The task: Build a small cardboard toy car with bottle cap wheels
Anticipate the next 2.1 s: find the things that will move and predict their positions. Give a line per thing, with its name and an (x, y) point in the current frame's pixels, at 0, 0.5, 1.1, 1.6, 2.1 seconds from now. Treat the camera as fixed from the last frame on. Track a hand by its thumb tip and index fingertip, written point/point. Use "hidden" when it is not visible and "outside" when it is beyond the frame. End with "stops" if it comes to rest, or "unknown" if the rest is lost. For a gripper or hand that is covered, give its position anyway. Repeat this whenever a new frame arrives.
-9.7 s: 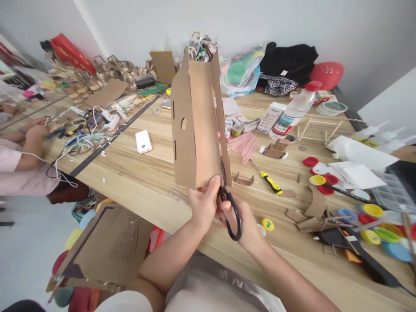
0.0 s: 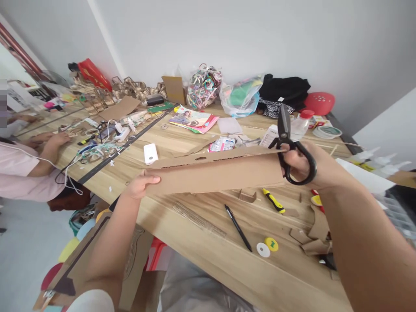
large folded cardboard sheet with slots: (214, 171) (211, 142) (190, 135) (202, 144) (205, 137)
black scissors: (291, 149) (287, 158) (237, 164) (242, 165) (249, 228)
left hand: (160, 179)/(162, 168) (151, 135)/(174, 147) (214, 160)/(204, 154) (213, 156)/(206, 156) (214, 142)/(204, 145)
right hand: (259, 143)/(282, 162) (253, 155)/(259, 161) (217, 164)/(233, 171) (223, 168)/(233, 175) (248, 221)/(233, 239)

